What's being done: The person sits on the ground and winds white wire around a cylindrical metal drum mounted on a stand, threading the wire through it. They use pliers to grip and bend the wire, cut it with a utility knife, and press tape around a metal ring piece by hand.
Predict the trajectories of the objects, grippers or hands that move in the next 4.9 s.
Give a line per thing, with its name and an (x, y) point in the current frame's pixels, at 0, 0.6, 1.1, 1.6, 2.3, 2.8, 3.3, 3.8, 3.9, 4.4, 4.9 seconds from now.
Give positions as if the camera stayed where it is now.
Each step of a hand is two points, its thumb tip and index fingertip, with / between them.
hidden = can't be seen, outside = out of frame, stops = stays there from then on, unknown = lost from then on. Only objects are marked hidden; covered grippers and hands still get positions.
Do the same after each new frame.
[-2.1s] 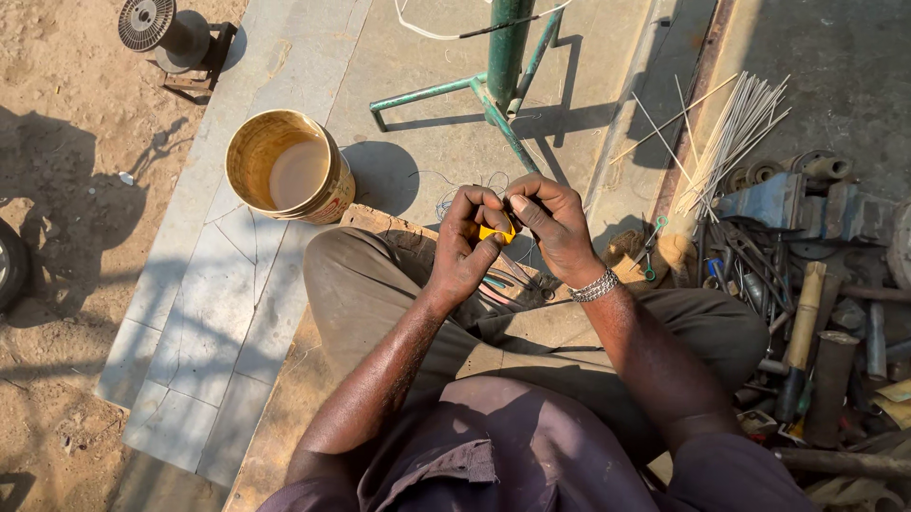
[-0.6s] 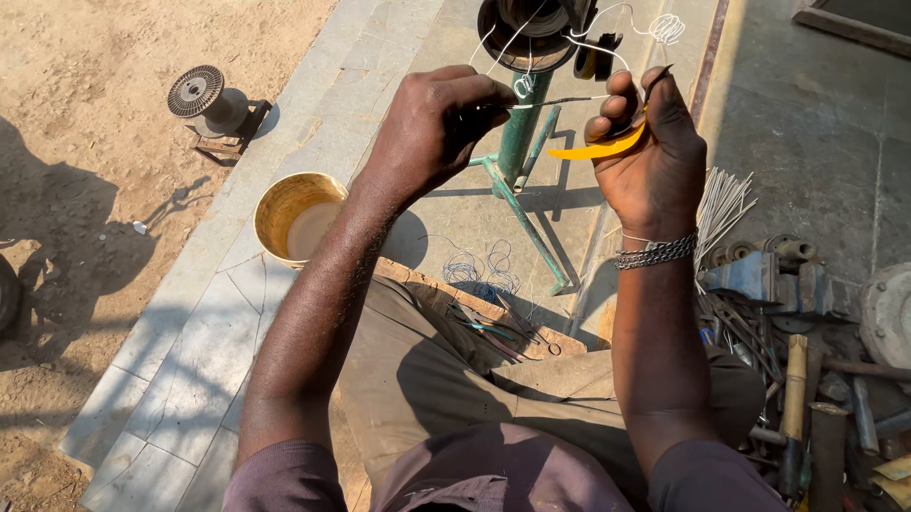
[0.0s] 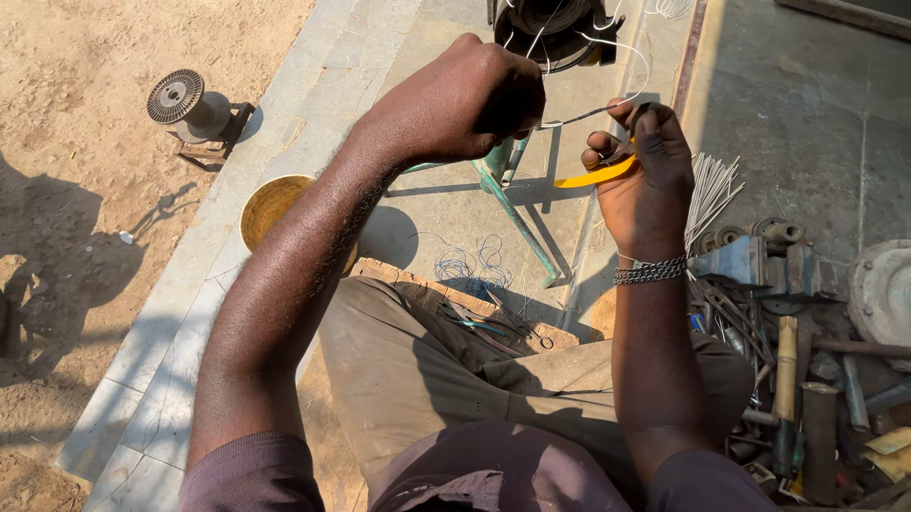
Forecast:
black tape strip with yellow backing: (609, 172) (561, 176) (571, 173) (564, 167) (548, 156) (557, 144) (558, 154) (572, 153) (578, 176) (573, 87) (547, 159)
white wire loop with taped splice: (576, 118) (591, 126) (595, 124) (587, 96) (582, 95) (580, 94) (577, 107) (564, 97) (561, 96) (538, 104) (541, 105)
left hand: (513, 123)/(525, 107) (546, 115)/(556, 87) (562, 131)/(562, 102) (567, 124)/(587, 72) (576, 106)/(600, 28) (556, 103)/(592, 30) (560, 123)/(560, 97) (544, 104)/(540, 95) (539, 101)/(538, 92) (520, 121)/(523, 99) (515, 122)/(516, 105)
right hand: (652, 119)/(637, 116) (583, 127)/(577, 114) (594, 125)/(589, 111) (582, 120)/(583, 105) (568, 120)/(573, 92) (586, 106)/(586, 87) (585, 108)/(574, 103) (580, 163)/(566, 173) (588, 187)/(577, 193) (574, 98)/(559, 73) (601, 112)/(597, 107)

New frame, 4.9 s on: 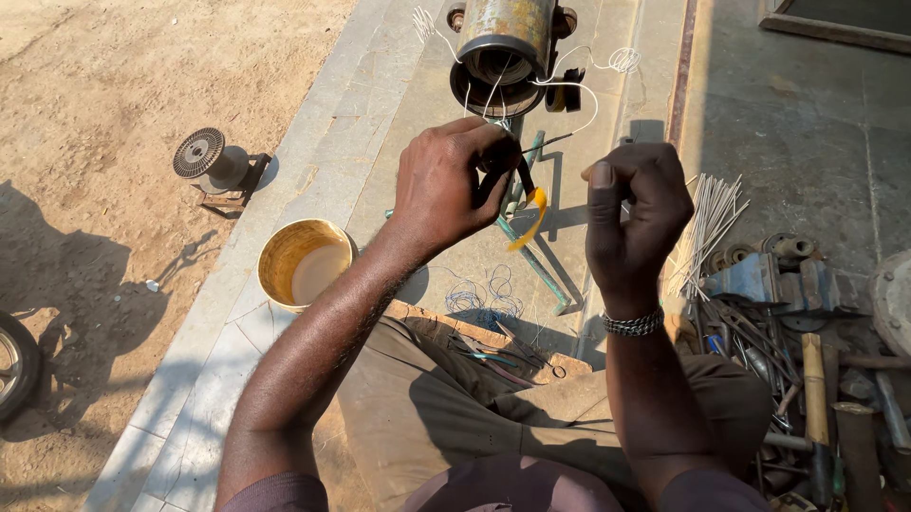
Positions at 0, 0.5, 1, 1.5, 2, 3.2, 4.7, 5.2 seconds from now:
black tape strip with yellow backing: (538, 201) (541, 234) (568, 128) (564, 217) (578, 232) (554, 231) (550, 253) (572, 146)
white wire loop with taped splice: (532, 148) (546, 165) (550, 159) (575, 151) (584, 153) (569, 167) (560, 170) (561, 168)
left hand: (505, 169)/(505, 154) (523, 184)/(525, 162) (532, 174)/(531, 161) (557, 162)/(550, 153) (560, 169)/(555, 150) (546, 188)/(551, 166) (538, 193)/(545, 170) (546, 182)/(545, 167)
right hand: (581, 159)/(579, 152) (563, 216)/(548, 227) (587, 143)/(575, 149) (631, 156)/(620, 161) (598, 197)/(589, 214) (563, 183)/(545, 194) (569, 218)/(555, 229) (583, 155)/(573, 158)

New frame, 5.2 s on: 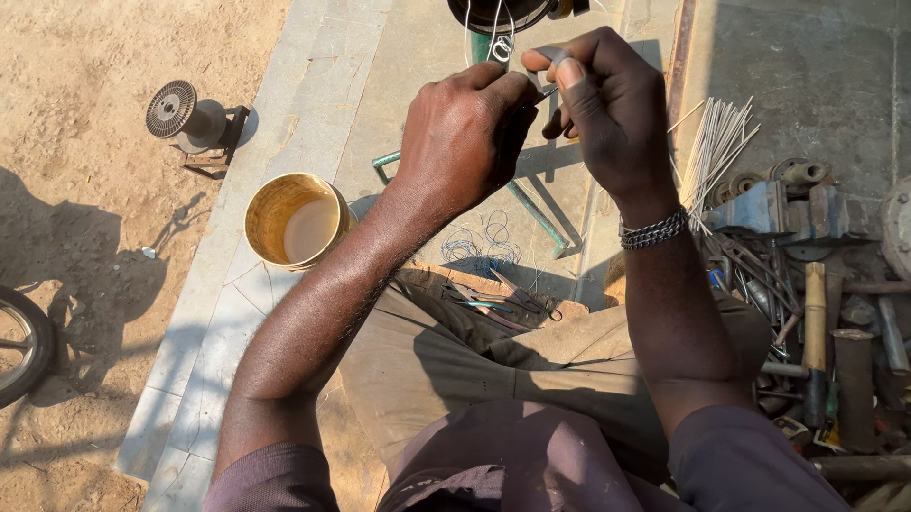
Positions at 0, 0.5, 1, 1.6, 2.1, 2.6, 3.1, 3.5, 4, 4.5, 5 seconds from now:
black tape strip with yellow backing: (558, 64) (535, 165) (588, 176) (493, 73) (560, 210) (515, 73) (508, 178) (595, 194) (533, 16) (526, 220) (545, 185)
white wire loop with taped splice: (547, 92) (544, 98) (529, 89) (534, 88) (509, 76) (514, 88) (533, 94) (520, 103) (527, 99) (533, 110) (534, 103)
left hand: (530, 110)/(528, 92) (525, 114)/(520, 103) (505, 98)/(509, 83) (516, 103)/(505, 98) (489, 91)/(487, 73) (505, 107)/(505, 75) (508, 123)/(512, 98) (490, 116)/(495, 98) (499, 114)/(499, 106) (507, 134)/(513, 112) (512, 122)/(511, 101)
right hand: (571, 74)/(561, 79) (574, 112)/(559, 113) (616, 164)/(599, 167) (578, 65)/(575, 66) (579, 165)/(564, 182) (515, 50)/(509, 53) (526, 132)/(511, 141) (613, 176)/(594, 181) (561, 66)/(571, 32) (536, 158)/(514, 161) (562, 180)/(550, 177)

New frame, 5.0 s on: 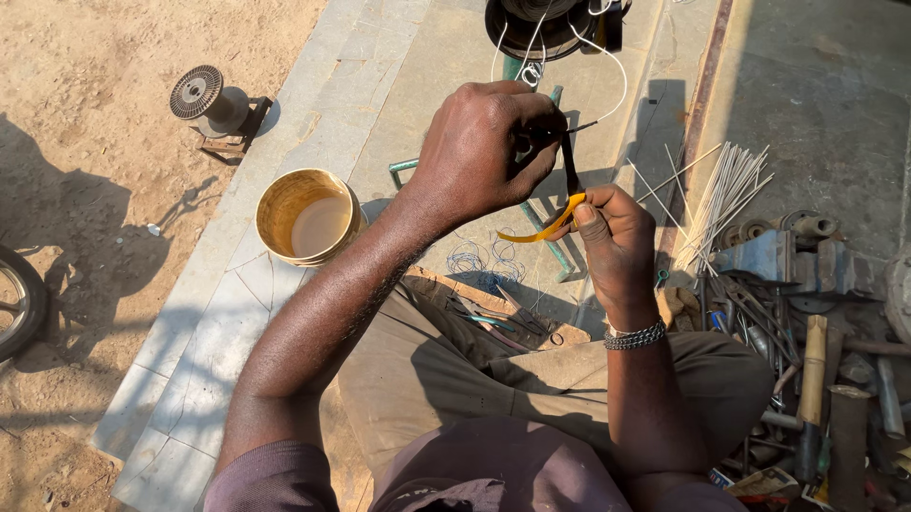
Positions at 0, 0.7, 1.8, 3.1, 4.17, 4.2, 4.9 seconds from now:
black tape strip with yellow backing: (567, 210) (566, 178) (579, 202) (595, 177) (562, 89) (563, 91) (598, 126)
white wire loop with taped splice: (569, 131) (546, 109) (559, 121) (564, 109) (558, 116) (557, 116) (564, 122)
left hand: (545, 146)/(546, 126) (526, 117)/(522, 106) (537, 133)/(538, 120) (547, 119)/(541, 116) (535, 129)/(539, 110) (535, 131)/(538, 112) (550, 129)/(548, 122)
right hand: (585, 208)/(572, 203) (579, 166)/(570, 145) (582, 162)/(574, 144) (568, 136)/(583, 134) (569, 87)/(578, 92) (564, 83)/(573, 87) (562, 148)/(592, 123)

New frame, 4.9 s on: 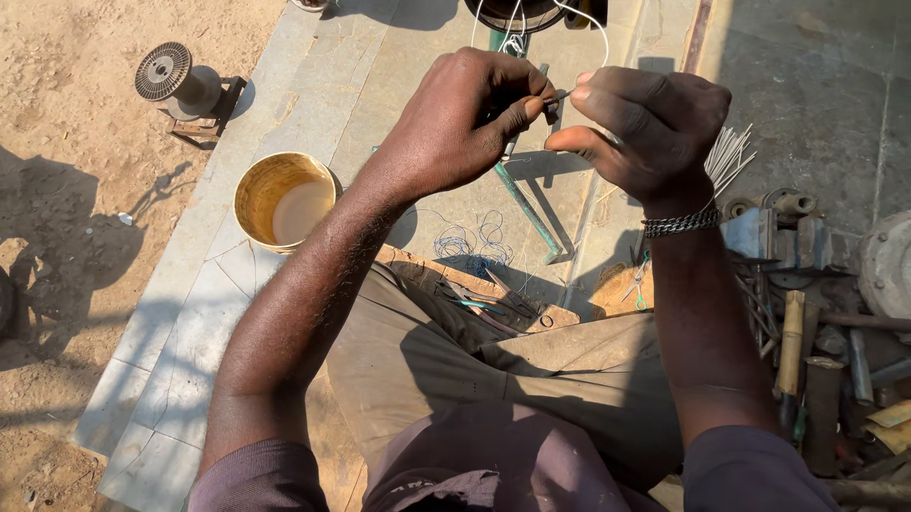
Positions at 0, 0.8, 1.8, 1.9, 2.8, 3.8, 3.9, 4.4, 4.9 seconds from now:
black tape strip with yellow backing: (591, 102) (630, 144) hidden hidden (558, 219) (522, 222) stops
white wire loop with taped splice: (555, 98) (546, 82) (539, 108) (539, 110) (492, 116) stops
left hand: (540, 105)/(538, 99) (529, 85)/(523, 81) (515, 122)/(527, 101) (506, 133)/(526, 103) (519, 245)/(514, 216) (504, 216)/(503, 210) (503, 217)/(499, 205) (495, 212)/(483, 188) (493, 212)/(481, 187)
right hand: (553, 126)/(585, 98) (569, 133)/(588, 120) (534, 225)/(544, 209) (538, 220)/(555, 204) (573, 203)/(575, 190) (526, 228)/(529, 212) (527, 229)/(528, 215) stops

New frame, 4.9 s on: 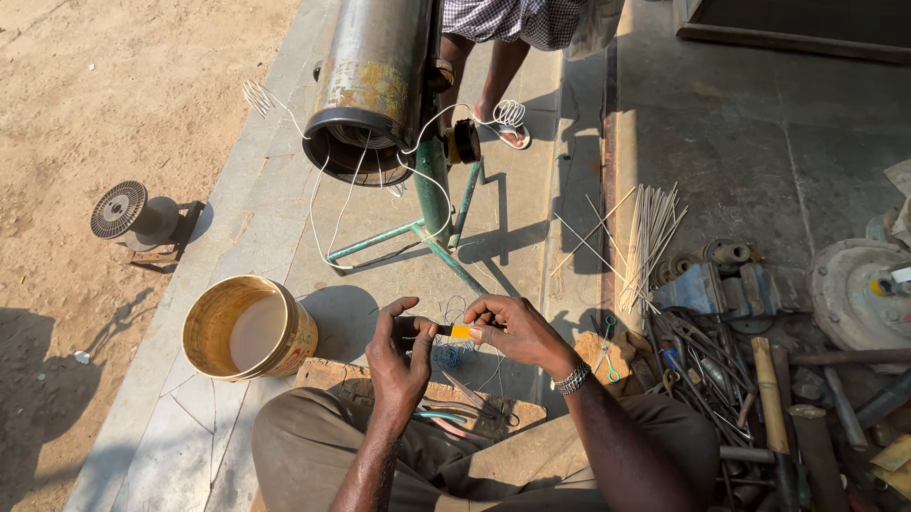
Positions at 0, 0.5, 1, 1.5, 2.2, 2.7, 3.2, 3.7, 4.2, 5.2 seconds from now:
black tape strip with yellow backing: (460, 331) (451, 335) (444, 342) (454, 349) (451, 293) (488, 271) (438, 241) (438, 301) (446, 293) (449, 226)
white wire loop with taped splice: (394, 252) (394, 252) (394, 252) (394, 252) (396, 238) (419, 233) (439, 230) (440, 227) (441, 232) (429, 224)
left hand: (431, 324)/(415, 301) (449, 338)/(442, 310) (422, 330)/(389, 302) (437, 334)/(420, 301) (362, 262)/(353, 232) (372, 260)/(378, 238) (413, 258)/(405, 225) (425, 255)/(415, 228) (424, 248)/(419, 234) (422, 245)/(422, 229)
right hand: (469, 331)/(468, 324) (449, 353)/(446, 327) (452, 348)/(459, 349) (462, 358)/(458, 341) (489, 228)/(477, 222) (511, 213)/(502, 211) (451, 236)/(443, 223) (448, 234)/(443, 226) (448, 240)/(450, 235) (445, 230)/(445, 226)

